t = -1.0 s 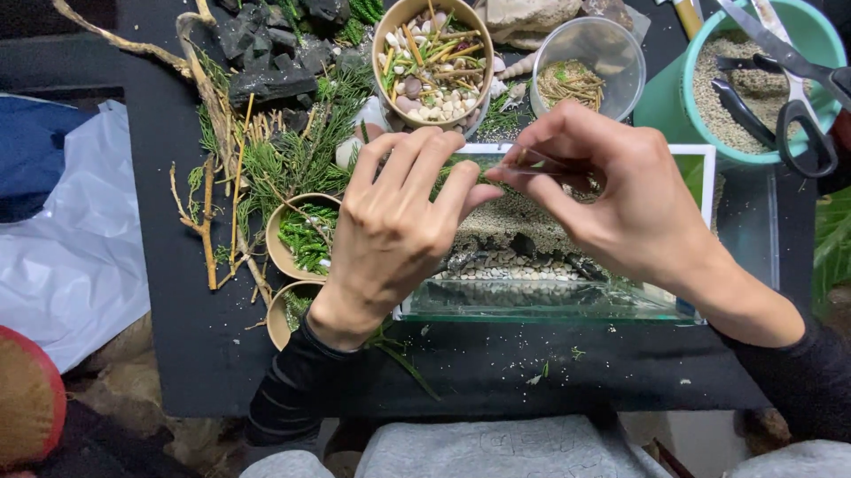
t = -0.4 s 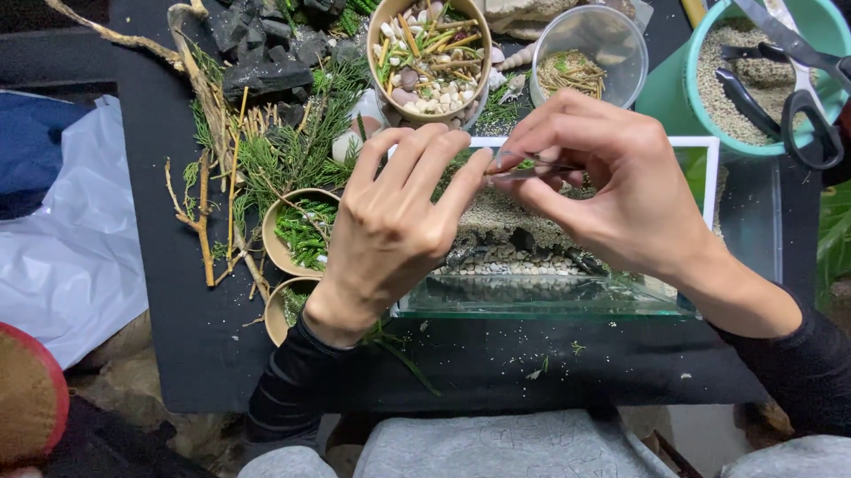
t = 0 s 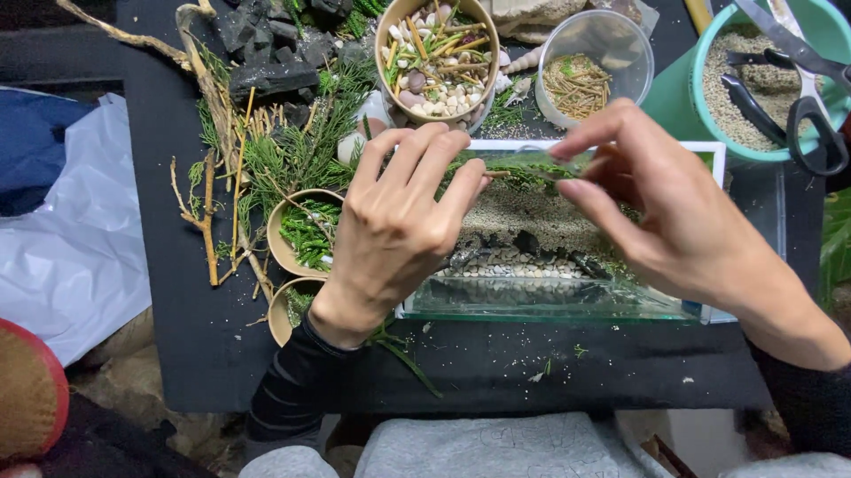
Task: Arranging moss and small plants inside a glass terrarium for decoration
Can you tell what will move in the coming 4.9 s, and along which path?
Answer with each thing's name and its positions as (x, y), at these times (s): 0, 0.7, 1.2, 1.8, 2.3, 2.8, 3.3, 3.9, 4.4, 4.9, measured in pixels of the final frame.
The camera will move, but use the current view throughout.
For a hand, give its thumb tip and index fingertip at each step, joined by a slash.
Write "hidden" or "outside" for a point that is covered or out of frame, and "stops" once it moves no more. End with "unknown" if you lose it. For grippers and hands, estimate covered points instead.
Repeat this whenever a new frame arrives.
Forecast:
curved metal tweezers: (560, 178) (571, 195) (565, 193) (566, 194) hidden hidden hidden hidden hidden hidden
left hand: (490, 165)/(471, 159) (486, 166)/(470, 162) (487, 168)/(472, 162) (516, 189)/(486, 142) (494, 168)/(481, 137) stops
right hand: (563, 190)/(560, 155) (557, 207)/(545, 172) (555, 198)/(533, 167) (576, 207)/(554, 178) (524, 228)/(513, 221) (516, 224)/(496, 210) (517, 225)/(495, 216) stops

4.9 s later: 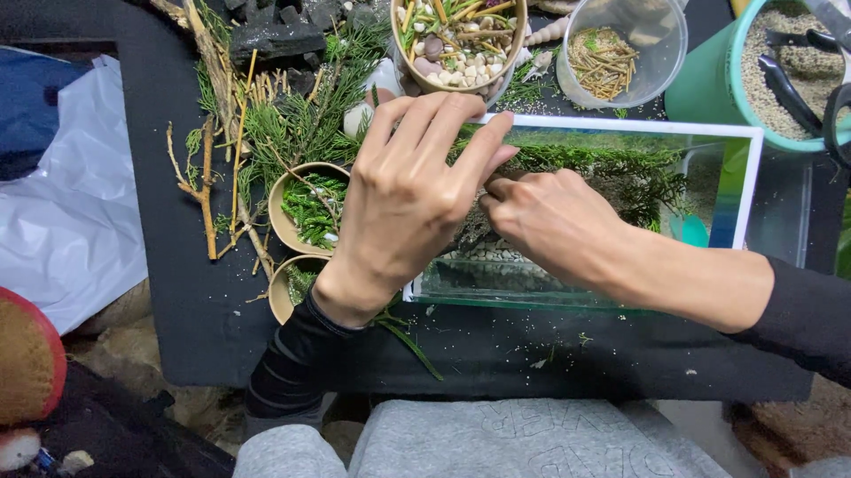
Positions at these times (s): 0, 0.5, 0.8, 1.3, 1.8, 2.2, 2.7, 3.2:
right hand: (529, 204)/(504, 197) (524, 203)/(506, 199) (526, 209)/(506, 201) (519, 203)/(510, 191) (519, 210)/(510, 204) (520, 211)/(506, 207) (519, 211)/(504, 209) (518, 215)/(505, 217)

